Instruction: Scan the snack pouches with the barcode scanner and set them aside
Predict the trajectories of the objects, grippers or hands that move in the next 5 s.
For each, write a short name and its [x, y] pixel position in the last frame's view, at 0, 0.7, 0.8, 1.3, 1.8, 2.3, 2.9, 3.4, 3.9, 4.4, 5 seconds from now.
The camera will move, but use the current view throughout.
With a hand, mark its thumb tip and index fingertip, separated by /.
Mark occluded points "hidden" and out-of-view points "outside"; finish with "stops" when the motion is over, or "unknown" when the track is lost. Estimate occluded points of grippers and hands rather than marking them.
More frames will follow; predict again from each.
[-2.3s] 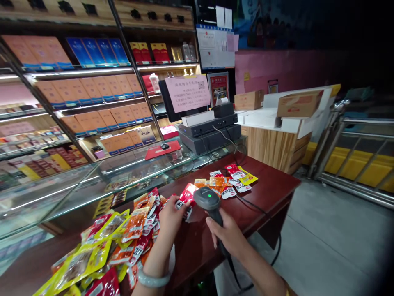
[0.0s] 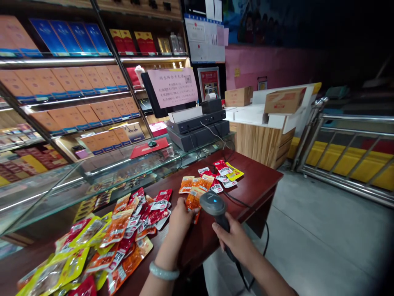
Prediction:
gray barcode scanner: [215, 210] [202, 214] [204, 214] [221, 207] [218, 205] [196, 213] [209, 205] [218, 202] [206, 203] [201, 208] [213, 198]
orange snack pouch: [195, 200] [160, 200] [152, 206] [152, 206] [152, 206] [152, 206] hidden hidden hidden hidden hidden
orange snack pouch: [187, 184] [187, 184] [187, 184] [188, 182] [184, 193] [178, 208] [152, 205] stops
orange snack pouch: [201, 185] [201, 185] [201, 185] [201, 185] [201, 185] [201, 185] [201, 185] [191, 184] [189, 197] [176, 196] [176, 196]
orange snack pouch: [207, 181] [207, 181] [207, 181] [207, 181] [207, 181] [207, 181] [207, 181] [207, 181] [207, 181] [207, 181] [193, 184]
left hand: [196, 209]/[188, 203] [163, 209]/[153, 206] [152, 203]/[138, 198] [201, 192]/[195, 187] unknown
right hand: [210, 222]/[214, 224] [197, 230]/[203, 231] [200, 228]/[204, 228] [217, 218]/[218, 217] [214, 217]/[216, 218] [190, 227]/[195, 227] [204, 216]/[207, 217] [213, 212]/[215, 212] [200, 214]/[205, 217] [196, 221]/[201, 222] [209, 208]/[212, 210]

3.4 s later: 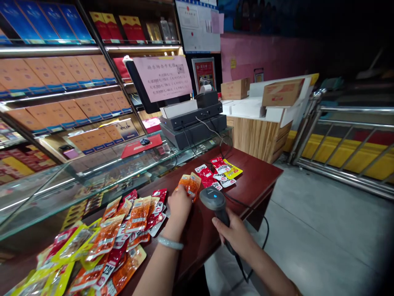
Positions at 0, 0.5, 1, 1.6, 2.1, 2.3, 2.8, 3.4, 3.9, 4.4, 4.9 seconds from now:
gray barcode scanner: [215, 205] [202, 207] [197, 213] [211, 200] [209, 201] [206, 204] [209, 207] [226, 201] [228, 200] [229, 200] [212, 207]
orange snack pouch: [187, 185] [184, 201] [169, 205] stops
orange snack pouch: [195, 183] [195, 183] [195, 183] [189, 184] [191, 193] [189, 195] [178, 198] stops
red and white snack pouch: [203, 172] [203, 172] [203, 172] [203, 172] [203, 172] [203, 172] [203, 172] [203, 172] [203, 172] [195, 173] [185, 174]
left hand: [192, 195]/[185, 191] [187, 209]/[180, 206] [145, 211]/[134, 205] [188, 192]/[180, 188] [195, 200]/[189, 198] [194, 203]/[188, 201] [178, 196]/[173, 187] [211, 205]/[211, 192] [203, 176]/[194, 173] unknown
right hand: [210, 217]/[213, 216] [196, 221]/[202, 222] [192, 228]/[198, 227] [206, 212]/[209, 213] [203, 215]/[206, 213] [201, 219]/[204, 217] [205, 222]/[208, 219] [222, 213]/[222, 211] [223, 211]/[225, 211] [224, 210]/[225, 209] [207, 220]/[211, 221]

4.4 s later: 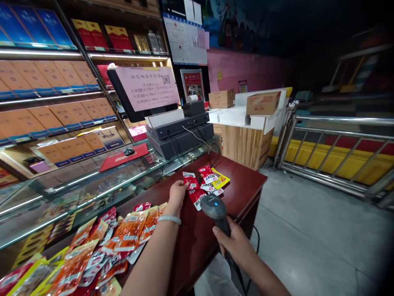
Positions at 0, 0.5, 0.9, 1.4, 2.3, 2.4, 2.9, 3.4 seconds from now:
gray barcode scanner: [216, 213] [199, 223] [194, 231] [213, 218] [213, 222] [211, 222] [212, 223] [218, 216]
red and white snack pouch: [182, 185] [171, 187] [162, 197] [156, 201] stops
red and white snack pouch: [198, 197] [198, 197] [198, 197] [198, 197] [191, 208] [190, 207] [172, 207] [158, 208]
right hand: [211, 225]/[213, 223] [192, 240]/[197, 239] [188, 251]/[195, 248] [208, 234]/[210, 232] [209, 237]/[212, 237] [208, 238]/[211, 238] [206, 239]/[210, 239] [215, 230]/[214, 224]

